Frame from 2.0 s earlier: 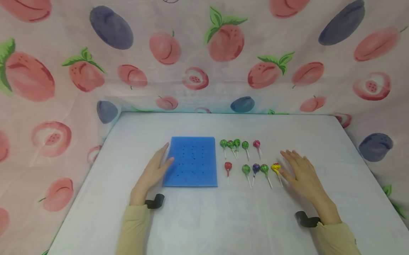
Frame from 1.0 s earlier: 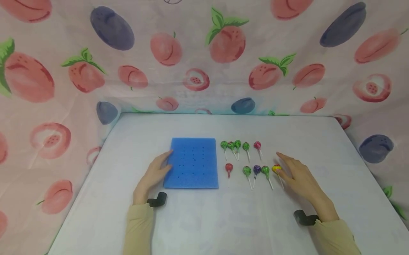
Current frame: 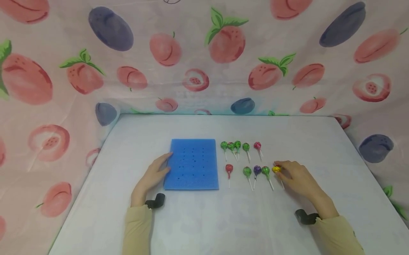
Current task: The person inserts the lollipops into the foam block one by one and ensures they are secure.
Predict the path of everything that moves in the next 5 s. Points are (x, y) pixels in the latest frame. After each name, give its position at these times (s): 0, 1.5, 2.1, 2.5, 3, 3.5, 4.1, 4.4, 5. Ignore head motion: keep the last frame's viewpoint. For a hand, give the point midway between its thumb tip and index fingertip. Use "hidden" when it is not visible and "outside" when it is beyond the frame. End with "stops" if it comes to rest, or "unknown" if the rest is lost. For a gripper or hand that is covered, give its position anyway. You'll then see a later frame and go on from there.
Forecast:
yellow lollipop: (277, 170) (278, 163) (269, 153) (254, 150) (229, 144) (208, 141) (192, 135) (189, 136) (187, 138)
right hand: (276, 169) (277, 164) (267, 155) (254, 150) (227, 144) (207, 142) (190, 136) (188, 137) (186, 139)

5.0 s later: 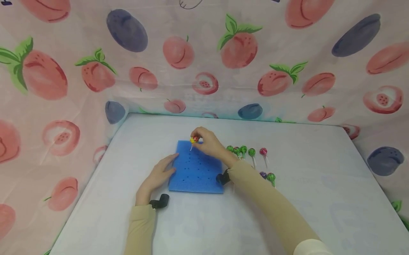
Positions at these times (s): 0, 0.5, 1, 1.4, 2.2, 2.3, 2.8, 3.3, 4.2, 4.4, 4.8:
right hand: (193, 141) (190, 143) (189, 144) (189, 143) (201, 142) (205, 142) (229, 151) (254, 165) (270, 175) stops

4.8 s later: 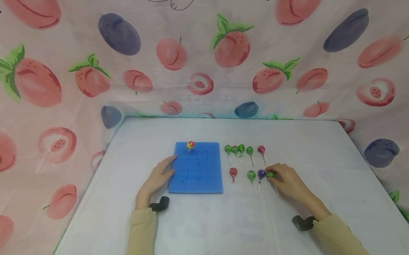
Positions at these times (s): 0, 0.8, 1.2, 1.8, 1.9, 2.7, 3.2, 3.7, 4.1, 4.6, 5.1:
green lollipop: (270, 174) (272, 172) (267, 169) (253, 161) (248, 159) (226, 148) (214, 142) (206, 140) (202, 140) (200, 141) (198, 144)
right hand: (267, 174) (269, 172) (266, 169) (252, 162) (247, 160) (225, 147) (214, 142) (205, 140) (202, 140) (199, 141) (198, 145)

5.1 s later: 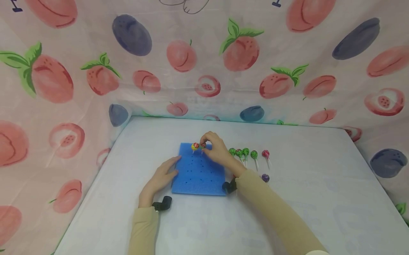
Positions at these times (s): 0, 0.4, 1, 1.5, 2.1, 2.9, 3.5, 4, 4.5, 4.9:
right hand: (203, 146) (202, 147) (202, 145) (203, 144) (218, 148) (254, 168) (268, 176) stops

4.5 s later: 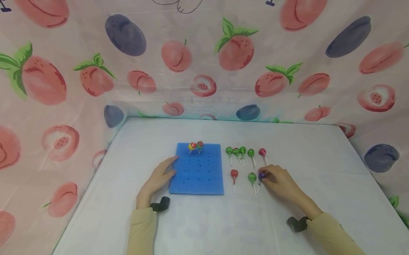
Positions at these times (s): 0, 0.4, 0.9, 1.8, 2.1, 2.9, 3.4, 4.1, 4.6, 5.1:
purple lollipop: (262, 176) (264, 175) (262, 171) (236, 153) (226, 149) (215, 141) (212, 142) (210, 146) stops
right hand: (262, 175) (264, 174) (262, 171) (235, 154) (225, 150) (213, 142) (210, 143) (209, 146) (209, 146) (216, 146)

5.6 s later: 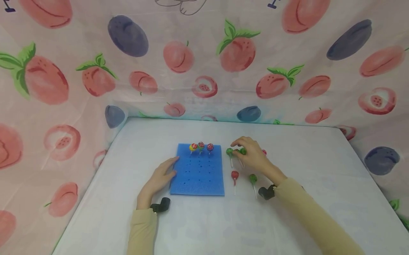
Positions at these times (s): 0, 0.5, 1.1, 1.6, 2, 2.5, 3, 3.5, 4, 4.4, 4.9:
pink lollipop: (265, 152) (265, 152) (265, 152) (262, 153) (263, 152) (264, 152) (266, 151) (261, 150) (246, 150) (229, 150) (210, 149)
right hand: (233, 149) (253, 148) (264, 147) (262, 149) (261, 152) (262, 153) (264, 150) (259, 150) (245, 152) (228, 151) (209, 150)

